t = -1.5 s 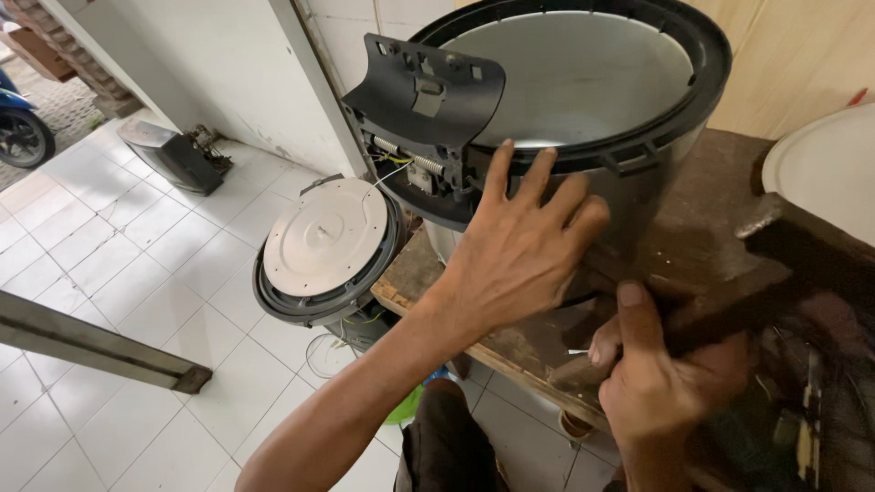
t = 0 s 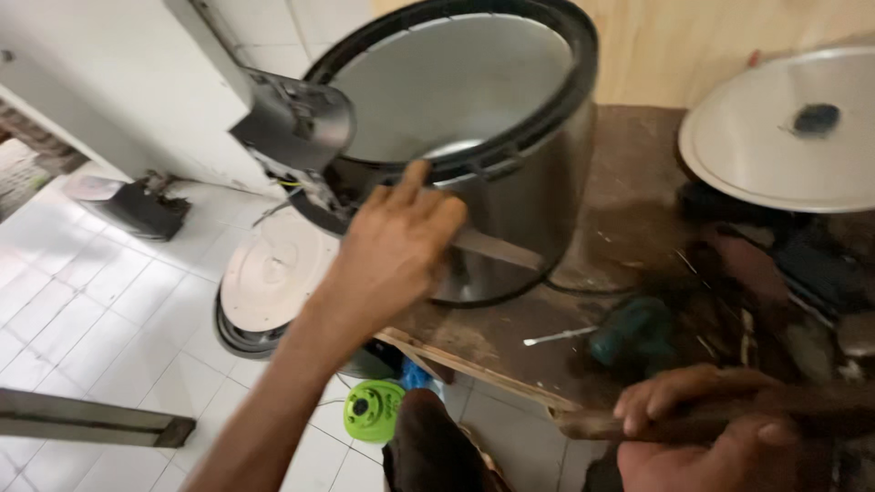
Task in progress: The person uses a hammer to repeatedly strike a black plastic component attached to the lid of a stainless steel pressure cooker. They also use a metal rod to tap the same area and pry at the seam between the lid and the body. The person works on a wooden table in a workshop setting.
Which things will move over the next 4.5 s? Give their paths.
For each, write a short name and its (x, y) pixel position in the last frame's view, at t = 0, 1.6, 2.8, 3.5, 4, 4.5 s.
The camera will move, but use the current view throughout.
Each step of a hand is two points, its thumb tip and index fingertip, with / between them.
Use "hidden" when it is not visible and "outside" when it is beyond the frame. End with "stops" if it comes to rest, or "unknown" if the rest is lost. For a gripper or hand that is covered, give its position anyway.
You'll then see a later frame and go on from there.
stainless steel cooker body: (458, 150) (452, 158) (481, 172) (482, 182) (493, 176) (500, 171)
wooden-handled hammer: (752, 414) hidden (580, 230) (540, 256) (579, 252) (596, 253)
flat metal file: (485, 247) (482, 260) (219, 225) (241, 274) (263, 280) (276, 285)
black plastic hinge cover: (291, 123) (291, 123) (289, 177) (315, 206) (325, 209) (347, 203)
left hand: (427, 251)/(444, 241) (429, 244)/(447, 241) (254, 217)/(274, 207) (290, 262)/(299, 260) (301, 266)/(314, 268) (313, 269)/(338, 259)
right hand: (768, 427)/(683, 412) (720, 483)/(692, 491) (528, 244)/(554, 228) (480, 272)/(493, 258) (510, 258)/(535, 244) (538, 255)/(562, 237)

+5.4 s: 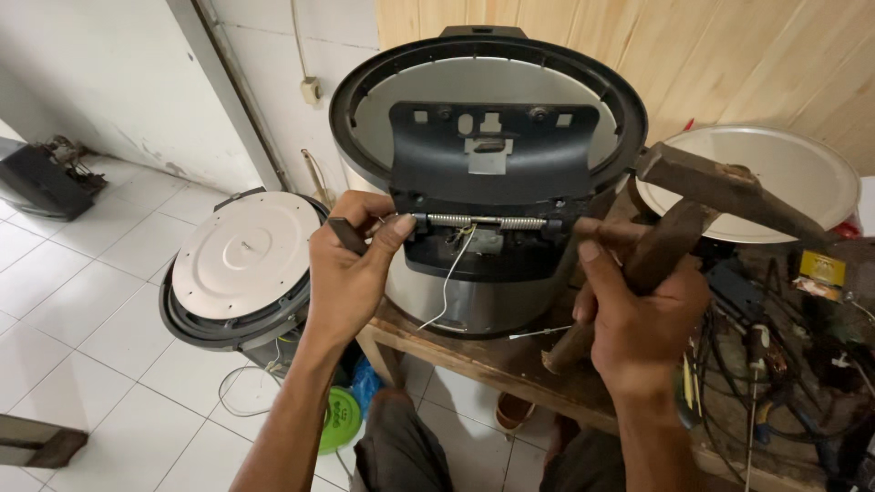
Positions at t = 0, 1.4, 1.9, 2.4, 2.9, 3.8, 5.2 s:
wooden-handled hammer: (659, 253) (650, 234) (741, 370) (813, 307) (802, 302) outside (768, 338)
flat metal file: (349, 238) (354, 249) (633, 358) (711, 255) (696, 249) (718, 240) (706, 245)
black plastic hinge cover: (492, 154) (497, 155) (505, 145) (505, 145) (510, 141) (517, 154) (463, 150)
left hand: (406, 224)/(403, 224) (406, 227)/(407, 209) (569, 350)/(594, 335) (609, 188)/(660, 204) (640, 209)/(614, 222) (666, 241)/(622, 242) (364, 160)/(369, 139)
right hand: (590, 249)/(588, 237) (595, 240)/(610, 217) (645, 379)/(652, 407) (764, 278)/(753, 286) (757, 267)/(743, 276) outside/(816, 370) (791, 284)/(794, 293)

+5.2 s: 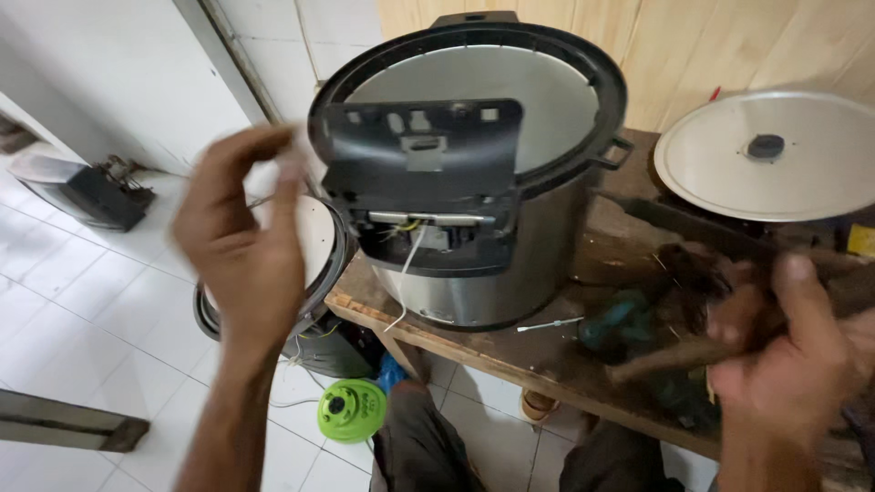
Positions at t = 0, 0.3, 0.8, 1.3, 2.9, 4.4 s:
stainless steel cooker body: (468, 175) (468, 175) (468, 175) (468, 175) (498, 157) (458, 174)
wooden-handled hammer: (766, 328) (721, 339) (701, 344) (726, 292) (762, 318) (683, 280)
flat metal file: (697, 230) (676, 237) (663, 244) (613, 242) (641, 227) (600, 224)
black plastic hinge cover: (421, 153) (421, 153) (421, 153) (421, 153) (396, 150) (398, 149)
left hand: (309, 168)/(310, 148) (338, 221)/(339, 202) (349, 214)/(345, 190) (411, 214)/(412, 174) (567, 228)/(545, 245) (323, 218)/(314, 196)
right hand: (789, 268)/(796, 278) (759, 275)/(718, 300) (734, 278)/(707, 289) (694, 265)/(735, 229) (844, 384)/(766, 341) (676, 237)/(689, 219)

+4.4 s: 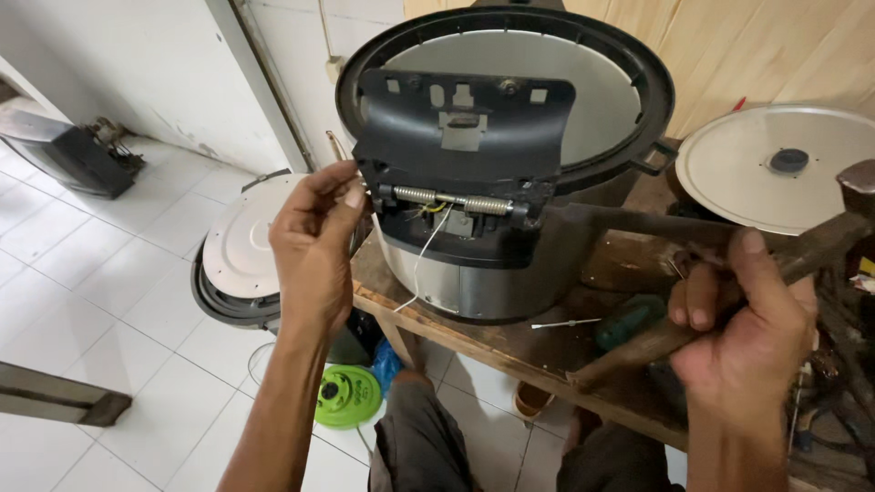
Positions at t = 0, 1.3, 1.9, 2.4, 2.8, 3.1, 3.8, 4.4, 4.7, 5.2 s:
wooden-handled hammer: (745, 290) (693, 324) (725, 313) (761, 285) (766, 269) (748, 275) (744, 310) (739, 309) (737, 319) (655, 229)
flat metal file: (656, 225) (665, 218) (666, 224) (647, 224) (662, 223) (638, 221) (651, 236) (661, 229) (680, 246) hidden
left hand: (362, 198)/(352, 173) (347, 191)/(345, 169) (365, 196)/(356, 168) (392, 201)/(412, 184) (718, 248)/(727, 205) (703, 247)/(706, 215) (564, 149)/(515, 97) (548, 107)/(507, 104) (542, 106)/(505, 98) (361, 200)/(367, 175)
right hand: (745, 244)/(756, 227) (761, 234)/(722, 255) (755, 243)/(767, 239) (747, 246)/(738, 243) (748, 237)/(732, 221) (738, 236)/(749, 213) (743, 259)/(763, 217) (753, 261)/(772, 225) (767, 267)/(783, 245) (611, 206)/(621, 212)

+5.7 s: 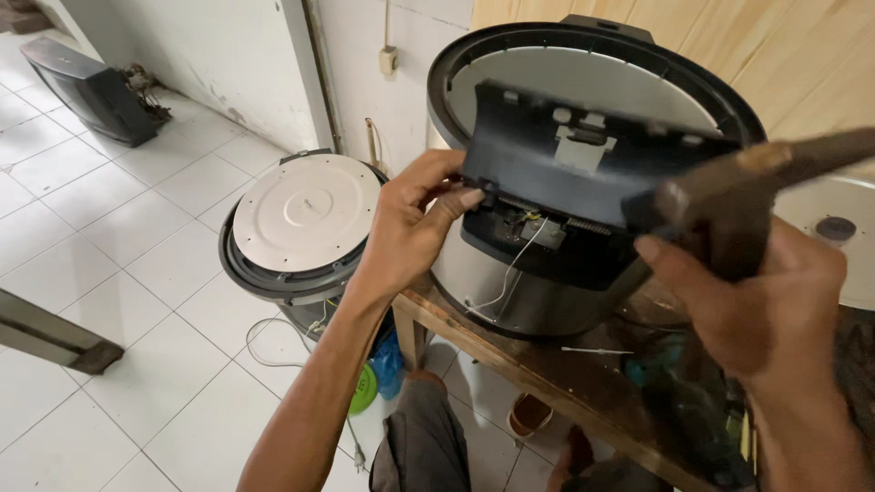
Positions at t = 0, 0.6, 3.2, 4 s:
wooden-handled hammer: (738, 232) (716, 234) hidden hidden
black plastic hinge cover: (585, 153) (582, 147) (534, 210) (557, 230)
left hand: (477, 199)/(487, 176) (473, 189)/(484, 178) (493, 175)/(471, 186) (486, 177)/(467, 190)
right hand: (653, 253)/(678, 239) (650, 213)/(665, 239) (702, 353)/(706, 339) (807, 279)/(824, 313)

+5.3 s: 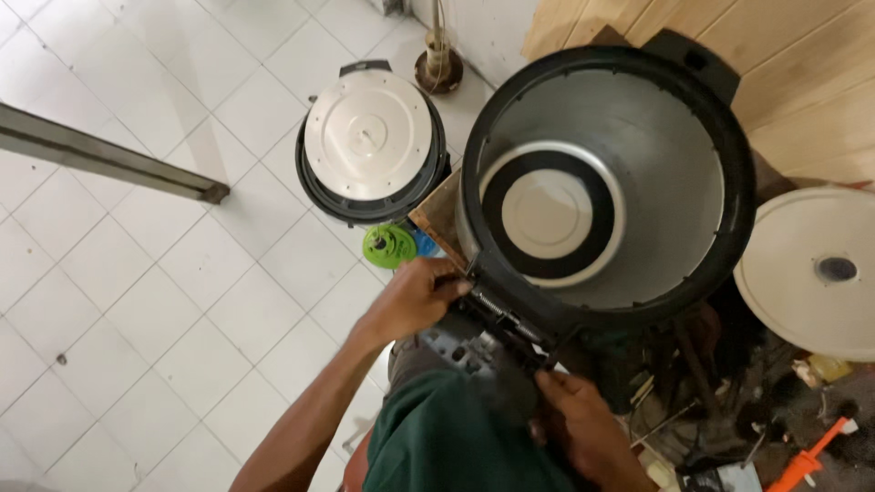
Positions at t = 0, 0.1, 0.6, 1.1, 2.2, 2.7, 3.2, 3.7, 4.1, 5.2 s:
black plastic hinge cover: (479, 362) (482, 358) (479, 356) (483, 359) (488, 363) (486, 353) (488, 352) (497, 354) (500, 357) hidden
left hand: (471, 292)/(448, 311) (460, 292)/(459, 307) (453, 296)/(462, 288) (457, 296)/(465, 283) (477, 291)/(461, 299) (484, 296)/(470, 285) (460, 302)/(451, 285) (463, 304)/(462, 286) (469, 292)/(467, 272) unknown
right hand: (539, 380)/(529, 397) (543, 376)/(534, 392) (545, 375)/(532, 386) (549, 376)/(536, 384) (555, 369)/(555, 391) (649, 394)/(654, 403) (572, 329)/(575, 328) (558, 338)/(561, 338) (547, 349)/(550, 351) (540, 416)/(538, 409)

